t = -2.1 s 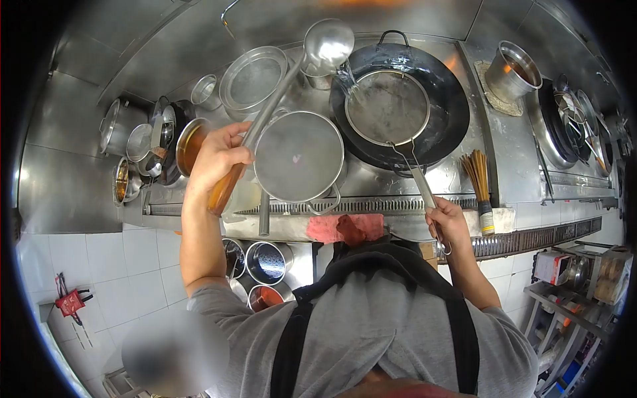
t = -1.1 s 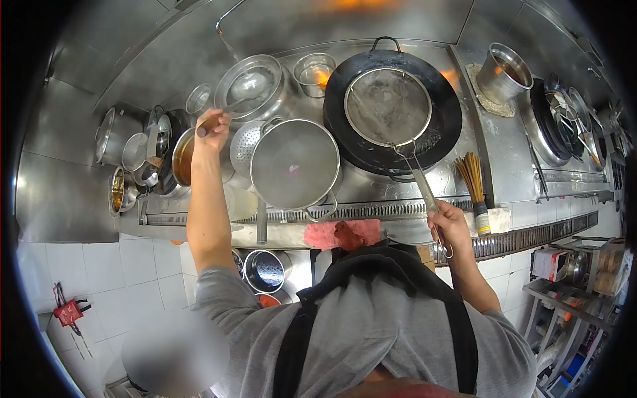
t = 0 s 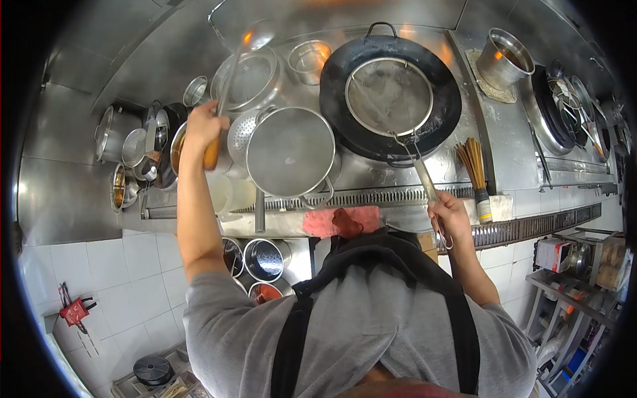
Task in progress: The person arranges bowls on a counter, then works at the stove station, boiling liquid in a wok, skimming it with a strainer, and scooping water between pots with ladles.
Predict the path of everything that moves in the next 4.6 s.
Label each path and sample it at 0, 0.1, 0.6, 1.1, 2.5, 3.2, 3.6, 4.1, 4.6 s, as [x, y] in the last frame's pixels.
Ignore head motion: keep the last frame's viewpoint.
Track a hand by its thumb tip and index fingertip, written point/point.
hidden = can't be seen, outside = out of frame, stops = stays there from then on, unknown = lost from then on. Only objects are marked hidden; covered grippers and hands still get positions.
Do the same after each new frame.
steel ladle with wooden handle: [230, 82] [222, 92] [235, 95] [237, 87] [235, 95] [230, 108] [266, 125] [283, 101] [208, 120]
long-handled mesh strainer: [394, 110] [395, 108] [392, 107] [390, 105] [394, 108] [380, 112] [373, 112] [412, 85] [472, 96]
left hand: [224, 122]/[219, 107] [222, 118]/[216, 112] [223, 94]/[222, 98] [208, 102]/[227, 101] [225, 108]/[226, 109] [199, 125]/[221, 122] [224, 151]/[245, 142] [262, 169]/[259, 133] [207, 151]/[213, 142]
right hand: [431, 203]/[428, 202] [432, 201]/[428, 201] [430, 199]/[428, 200] [428, 194]/[426, 194] [432, 204]/[429, 200] [420, 200]/[419, 202] [411, 195]/[408, 196] [453, 181]/[447, 174] [491, 155]/[492, 148]

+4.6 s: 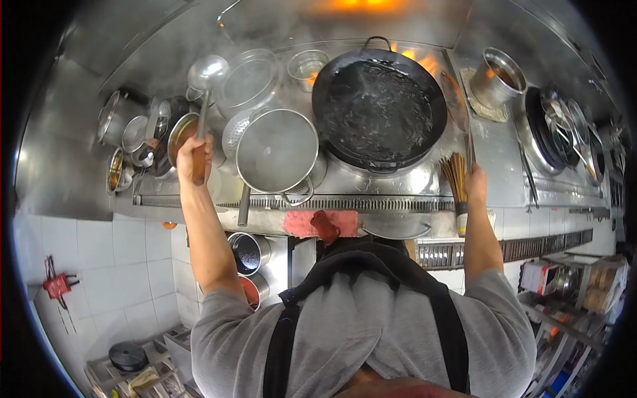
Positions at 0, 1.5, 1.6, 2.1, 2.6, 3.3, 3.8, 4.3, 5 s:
steel ladle with wooden handle: [204, 111] [253, 105] [258, 107] [222, 93] [232, 95] [282, 109] [362, 119] [335, 111] [242, 87]
long-handled mesh strainer: [457, 109] [351, 103] [355, 107] [373, 107] [389, 113] [382, 111] [423, 109] [458, 91] [514, 70]
left hand: [200, 139]/[207, 132] [220, 136]/[238, 123] [229, 141]/[242, 124] [225, 114]/[221, 110] [216, 98]/[215, 102] [247, 128]/[264, 127] [360, 177]/[346, 148] [340, 190]/[333, 163] [243, 109]/[240, 111]
right hand: [472, 167]/[474, 161] [386, 186]/[383, 182] [390, 189]/[386, 187] [403, 201]/[400, 199] [415, 207]/[411, 203] [428, 186]/[425, 187] [475, 178]/[472, 179] [495, 147]/[492, 138] [549, 132]/[547, 137]

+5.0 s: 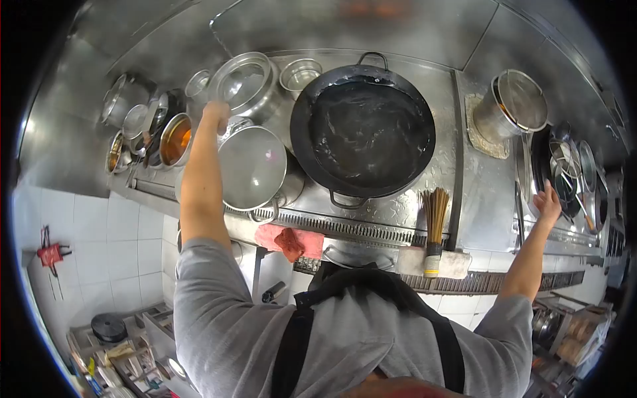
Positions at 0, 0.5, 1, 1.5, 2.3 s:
steel ladle with wooden handle: [226, 99] [236, 82] [310, 12] [480, 201] [456, 217]
left hand: [224, 120]/[222, 122] [225, 67]/[223, 69] [309, 31]/[309, 36] [447, 247]/[452, 226] [375, 206]/[369, 206]
right hand: [548, 184]/[546, 188] [470, 302]/[470, 304] [476, 279]/[479, 273] [452, 270]/[460, 243] [444, 260]/[443, 255]

